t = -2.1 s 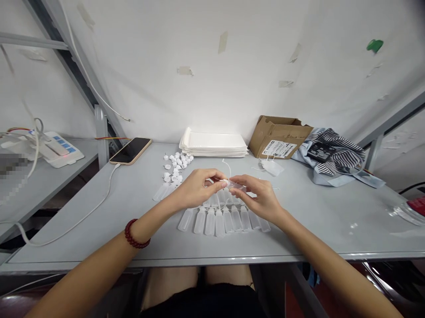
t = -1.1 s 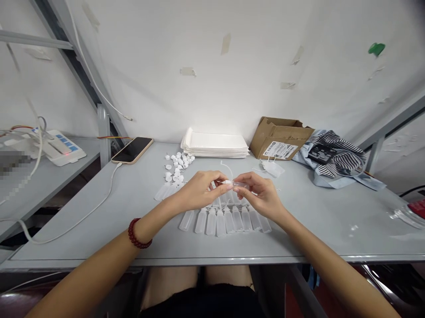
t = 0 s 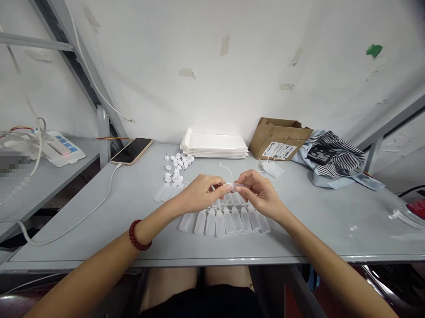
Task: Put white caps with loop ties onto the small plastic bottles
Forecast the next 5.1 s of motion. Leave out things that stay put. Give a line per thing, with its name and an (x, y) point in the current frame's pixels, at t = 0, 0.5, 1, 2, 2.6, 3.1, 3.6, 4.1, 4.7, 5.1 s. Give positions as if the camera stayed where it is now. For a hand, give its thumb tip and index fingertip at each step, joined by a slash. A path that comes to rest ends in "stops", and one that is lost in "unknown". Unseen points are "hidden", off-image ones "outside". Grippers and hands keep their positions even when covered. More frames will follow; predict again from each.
small translucent plastic bottle: (237, 187) (238, 189) (267, 163) hidden hidden hidden hidden hidden hidden hidden
white bottle cap: (230, 186) (230, 188) (259, 158) hidden hidden hidden hidden hidden hidden hidden
white bottle cap: hidden hidden hidden hidden hidden hidden (170, 175) (171, 164) stops
left hand: (233, 186)/(225, 201) (230, 189)/(226, 199) (201, 163)/(203, 159) (170, 172)/(173, 174) (164, 175)/(166, 175) (166, 179)/(169, 178) (169, 178)/(169, 175) (172, 169)/(170, 167) (173, 170)/(173, 167) (173, 170)/(173, 168)
right hand: (235, 187)/(240, 187) (235, 187)/(238, 187) (262, 163)/(263, 161) (266, 189)/(270, 191) (266, 196)/(271, 197) (267, 200)/(271, 198) (268, 200)/(267, 193) (270, 200)/(269, 194) (273, 210)/(265, 196) (274, 204)/(266, 194)

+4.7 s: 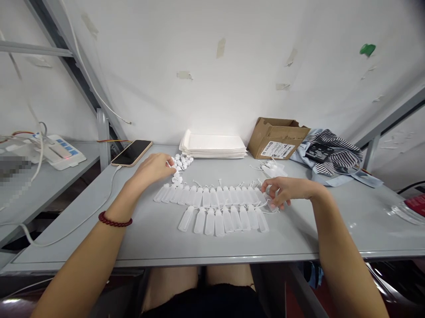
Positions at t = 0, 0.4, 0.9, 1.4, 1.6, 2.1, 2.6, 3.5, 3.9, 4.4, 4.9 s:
small translucent plastic bottle: (272, 202) (272, 199) (268, 168) (253, 174) (247, 182) (239, 184) (238, 184) (233, 184) (234, 180) (231, 183) (234, 183)
white bottle cap: (173, 165) (174, 165) (178, 164) (214, 174) (219, 176) (222, 176) (222, 177) (223, 183) (223, 179) (219, 180) (223, 181)
left hand: (173, 171)/(172, 168) (172, 171)/(173, 169) (179, 166)/(177, 165) (217, 178)/(215, 177) (223, 180)/(221, 179) (226, 178)/(224, 180) (226, 179)/(225, 183) (224, 186)/(226, 186) (226, 182)/(225, 184) (224, 180)/(222, 185) (224, 184)/(226, 183)
right hand: (271, 208)/(264, 195) (273, 203)/(265, 193) (267, 169)/(268, 159) (248, 175)/(242, 165) (241, 181)/(233, 170) (237, 185)/(229, 176) (236, 187)/(229, 181) (237, 180)/(235, 179) (238, 176)/(239, 174) (234, 183)/(230, 184) (236, 177)/(241, 196)

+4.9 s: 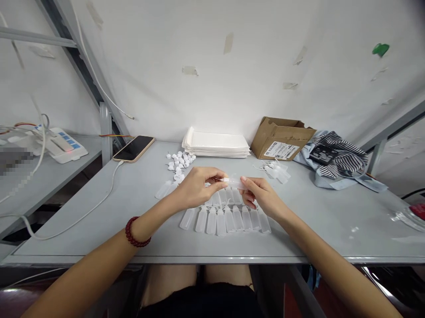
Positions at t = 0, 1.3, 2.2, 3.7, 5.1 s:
small translucent plastic bottle: (237, 183) (239, 189) (271, 168) hidden hidden
small translucent plastic bottle: (263, 197) (263, 197) (263, 197) (263, 195) (264, 185)
left hand: (228, 183)/(230, 182) (226, 184)/(231, 184) (176, 170)/(177, 172) unknown
right hand: (240, 176)/(244, 196) (238, 183)/(240, 197) (268, 172)/(271, 177) (266, 197)/(260, 189) (266, 193)/(259, 178)

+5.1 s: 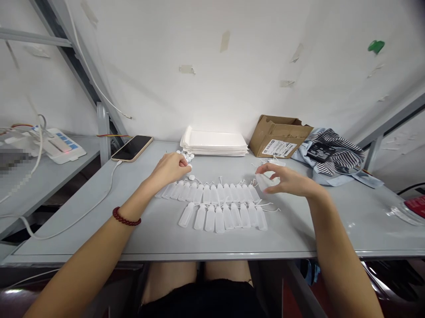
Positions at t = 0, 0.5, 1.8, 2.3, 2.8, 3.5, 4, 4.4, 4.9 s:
small translucent plastic bottle: (262, 183) (252, 187) (239, 179) (237, 181) (233, 179) (234, 183) (232, 180) (236, 186) (251, 163)
white bottle cap: hidden (222, 183) (223, 180) (225, 182) (223, 178) (225, 181) (222, 178) (226, 181) (244, 156)
right hand: (264, 190)/(257, 176) (263, 196)/(244, 175) (248, 182)/(242, 177) (242, 178)/(232, 180) (237, 178)/(231, 184) (235, 181)/(238, 192) (235, 183)/(234, 190) (238, 182)/(240, 195) (251, 166)/(256, 177)

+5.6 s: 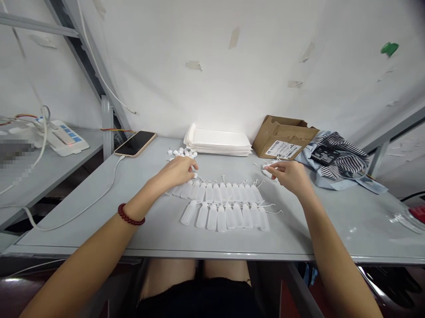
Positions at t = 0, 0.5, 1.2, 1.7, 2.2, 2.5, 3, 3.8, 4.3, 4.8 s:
small translucent plastic bottle: (257, 193) (257, 193) (257, 192) (257, 173) (253, 189) (252, 187) (245, 180) (239, 175) stops
white bottle cap: (195, 175) (197, 171) (197, 169) (200, 165) (231, 181) (232, 183) (229, 179) (225, 173) (226, 176) (228, 176)
left hand: (192, 173)/(197, 171) (196, 172)/(197, 172) (195, 170)/(197, 171) (201, 168)/(200, 166) (233, 184)/(235, 182) (234, 187)/(239, 184) (232, 182)/(233, 179) (229, 176)/(227, 175) (229, 177)/(229, 180) (230, 179)/(232, 178)
right hand: (265, 167)/(268, 174) (256, 191)/(253, 185) (259, 202)/(248, 188) (258, 184)/(255, 165) (268, 197)/(246, 178) (264, 188)/(244, 179) (257, 179)/(247, 175) (250, 174)/(239, 171) (244, 178)/(237, 172) (246, 172)/(243, 186)

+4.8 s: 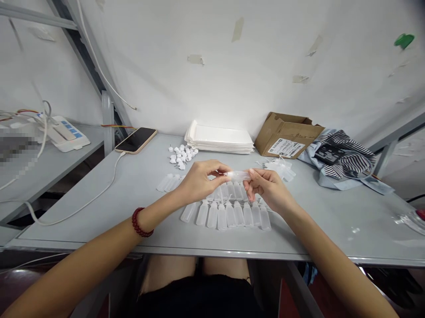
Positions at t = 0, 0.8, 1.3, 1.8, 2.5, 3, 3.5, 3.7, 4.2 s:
small translucent plastic bottle: (240, 176) (242, 178) (240, 178) (243, 183) (282, 162) (287, 164) hidden hidden hidden
white bottle cap: (229, 174) (233, 174) (230, 176) (235, 179) (271, 159) hidden hidden hidden hidden
left hand: (231, 177)/(234, 176) (234, 176)/(238, 176) (232, 175)/(231, 180) (231, 179)/(237, 182) (180, 164)/(180, 162) (183, 167)/(184, 167) stops
right hand: (249, 170)/(245, 184) (245, 172)/(244, 189) (237, 182)/(234, 179) (243, 176)/(241, 191) (273, 160)/(277, 168) (278, 164)/(280, 164) (254, 198)/(246, 185) (253, 198)/(246, 186) (256, 194)/(249, 180)

